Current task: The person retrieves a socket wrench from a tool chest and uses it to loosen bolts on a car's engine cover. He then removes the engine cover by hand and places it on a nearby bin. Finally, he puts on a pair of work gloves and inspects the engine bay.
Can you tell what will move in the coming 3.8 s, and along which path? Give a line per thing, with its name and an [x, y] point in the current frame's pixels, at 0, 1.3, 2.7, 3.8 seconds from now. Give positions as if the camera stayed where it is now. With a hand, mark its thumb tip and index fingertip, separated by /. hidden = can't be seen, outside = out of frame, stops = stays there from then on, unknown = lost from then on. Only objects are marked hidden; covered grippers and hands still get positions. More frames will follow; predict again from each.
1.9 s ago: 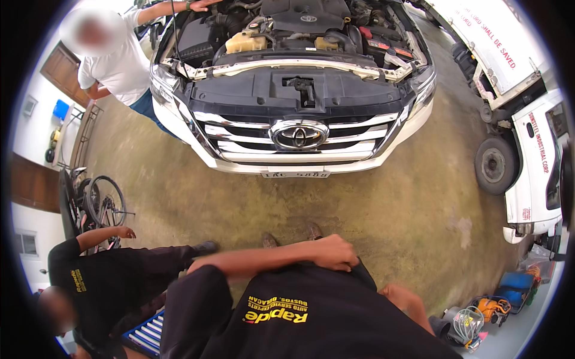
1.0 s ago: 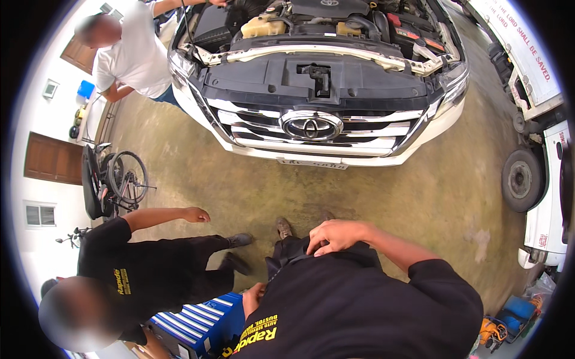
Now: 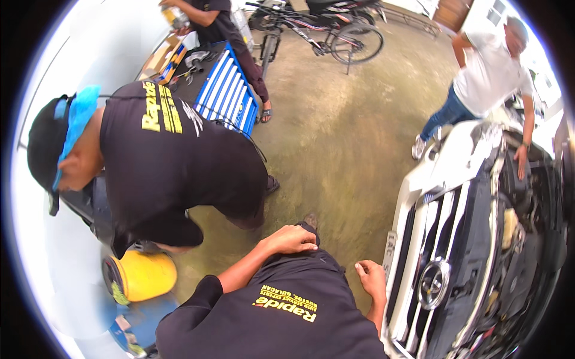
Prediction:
phone showing a QR code: hidden [177, 123] [157, 129] [157, 126]
bunch of keys with yellow tag: hidden [191, 75] [191, 75] [198, 91]
left hand: [315, 249]/[312, 245] [193, 140]/[201, 138] [201, 138]/[210, 136] [197, 89]/[191, 92]
right hand: [358, 265]/[359, 265] [251, 89]/[249, 87] [167, 136]/[162, 115] [198, 80]/[195, 83]

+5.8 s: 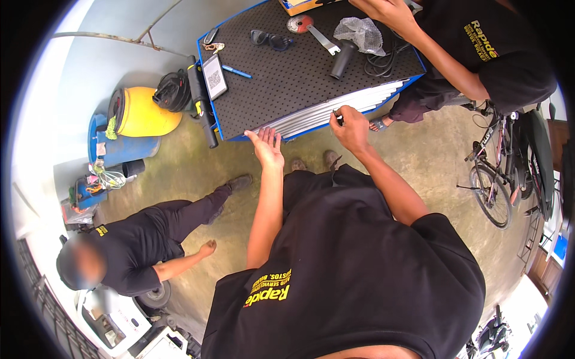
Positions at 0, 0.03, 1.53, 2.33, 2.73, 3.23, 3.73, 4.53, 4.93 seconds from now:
bunch of keys with yellow tag: [338, 117] [338, 116] [262, 77] stops
blue drawer with socket set: [323, 108] [324, 107] [335, 118] [345, 138] [345, 139] [339, 154] [336, 152] stops
long chrome breaker bar: hidden hidden [354, 101] [350, 162] [299, 115] [271, 72] [284, 69] stops
ratchet wrench with teal handle: hidden hidden hidden [415, 152] [415, 152] [415, 152] [420, 155] [420, 147] [440, 166]
left hand: [246, 131]/[264, 129] [244, 131]/[263, 129] [257, 151]/[270, 151] [283, 201]/[293, 200] [288, 212]/[296, 212] [281, 225]/[289, 222] [277, 222]/[284, 222] [301, 206]/[299, 197] [408, 162]/[413, 159]
right hand: [334, 114]/[341, 117] [333, 114]/[341, 116] [381, 110]/[383, 106] [370, 161]/[370, 154] [337, 138]/[340, 132] [304, 102]/[300, 88] [423, 137]/[418, 132] [416, 153]/[419, 150] [433, 168]/[436, 165]

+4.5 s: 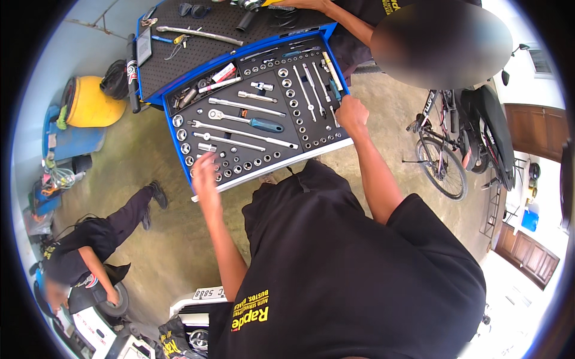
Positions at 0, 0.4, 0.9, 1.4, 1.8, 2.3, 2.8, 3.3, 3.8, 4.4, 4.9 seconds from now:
blue drawer with socket set: [261, 117] [261, 117] [261, 117] [261, 117] [261, 117] [261, 117] [261, 117] [261, 117] [261, 117] [261, 117] [251, 104]
ratchet wrench with teal handle: [339, 96] [359, 107] [409, 106] [405, 89] [358, 82] [349, 90] [392, 102] [424, 111] [385, 117] [372, 108] [359, 100]
short chrome extension bar: [333, 117] [333, 117] [334, 121] [337, 115] [323, 93] [297, 101] [332, 107] [373, 109] [368, 112] [335, 112] [327, 100]
small chrome socket: hidden hidden hidden hidden hidden hidden hidden hidden hidden [302, 146] [261, 134]
left hand: [210, 165]/[210, 157] [330, 117]/[336, 114] [326, 127]/[330, 115] [331, 121]/[327, 117] [313, 103]/[315, 96] [296, 107]/[297, 102] [331, 108]/[321, 99] [365, 108]/[354, 101] [304, 145]/[293, 151] [307, 145]/[298, 149] [250, 133]/[263, 146]
right hand: [340, 110]/[345, 108] [359, 120]/[363, 118] [392, 116]/[377, 106] [383, 100]/[377, 86] [338, 97]/[336, 109] [334, 95]/[336, 99] [354, 73]/[346, 99] [377, 90]/[368, 107] [366, 124]/[375, 124] [340, 146]/[342, 118] [335, 124]/[335, 104]

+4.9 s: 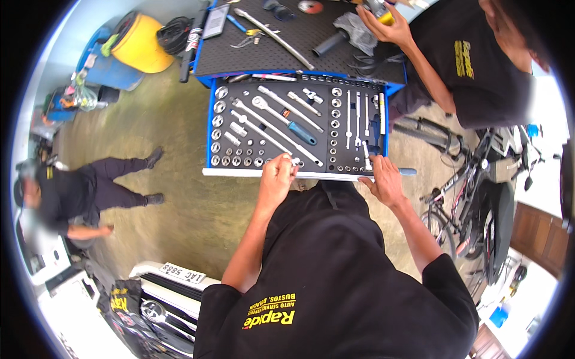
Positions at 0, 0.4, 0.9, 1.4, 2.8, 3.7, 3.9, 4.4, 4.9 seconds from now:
blue drawer with socket set: [296, 126] [287, 119] [268, 100] stops
ratchet wrench with teal handle: [395, 171] [326, 159] [252, 251] [196, 314] outside outside outside outside outside
short chrome extension bar: [367, 156] [303, 180] [254, 274] [205, 324] outside hidden hidden hidden outside
small chrome socket: [296, 162] [282, 194] [255, 288] [211, 332] outside hidden hidden hidden outside
left hand: [286, 156]/[293, 172] [281, 199]/[281, 195] [258, 291]/[249, 282] [212, 335]/[208, 328] outside outside outside outside outside
right hand: [363, 179]/[371, 161] [316, 164]/[321, 162] [251, 265]/[255, 255] [203, 321]/[202, 315] outside outside outside outside outside

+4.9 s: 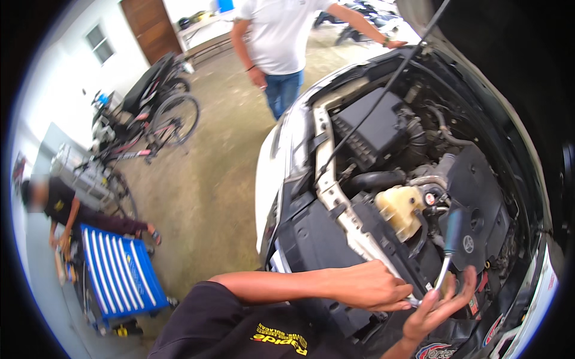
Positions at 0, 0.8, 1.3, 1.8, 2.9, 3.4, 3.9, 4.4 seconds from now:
blue drawer with socket set: [93, 274] [93, 274] [93, 274] [91, 271] [102, 257] [111, 261] [119, 283] [101, 322]
ratchet wrench with teal handle: [448, 254] [279, 301] [155, 259] [108, 227] [118, 224] [118, 226] [110, 237] [162, 245]
short chrome extension bar: [417, 302] [199, 271] [148, 246] [105, 228] hidden hidden hidden [160, 244]
small chrome socket: [409, 298] [139, 317] [109, 305] hidden [106, 239] hidden hidden hidden
left hand: [405, 303]/[391, 291] [159, 324]/[169, 334] [108, 307]/[109, 304] [111, 308]/[115, 303] [106, 239]/[105, 237] [112, 243]/[112, 236] [121, 265]/[122, 264] [139, 301]/[147, 297]
right hand: [437, 289]/[467, 273] [259, 266]/[269, 274] [146, 237]/[150, 244] [103, 222]/[105, 223] [114, 232]/[122, 229] [113, 232]/[121, 229] [105, 241]/[111, 242] [158, 247]/[161, 247]

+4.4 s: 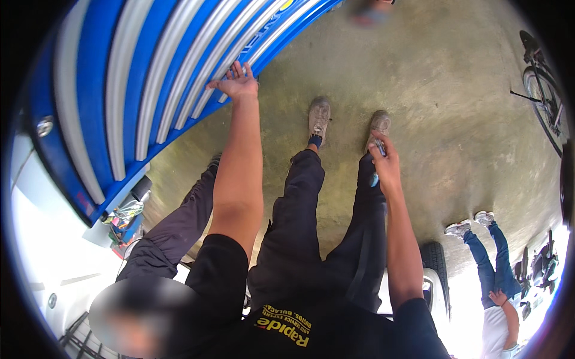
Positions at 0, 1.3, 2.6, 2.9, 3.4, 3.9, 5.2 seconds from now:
blue drawer with socket set: [70, 108] hidden hidden hidden hidden hidden [177, 25]
ratchet wrench with teal handle: [377, 166] [386, 142] [393, 148] [393, 149] [391, 147] [391, 147] [456, 239]
deep blue drawer with hoses and gloves: [270, 45] [317, 86] [321, 97] [320, 96] [320, 95] [320, 97] [253, 43]
black rectangular tray: hidden [245, 84] [244, 93] [237, 101] [215, 135] [283, 114] [467, 192]
left hand: [198, 89]/[222, 72] [301, 140]/[316, 144] [250, 109]/[248, 105] [240, 122]/[236, 120] [212, 175]/[209, 169] [257, 143]/[260, 140] [107, 153]/[123, 100]
right hand: [371, 144]/[370, 136] [374, 100]/[379, 114] [381, 109]/[385, 122] [380, 110]/[384, 123] [380, 107]/[383, 120] [379, 106]/[382, 118] [475, 194]/[471, 197]

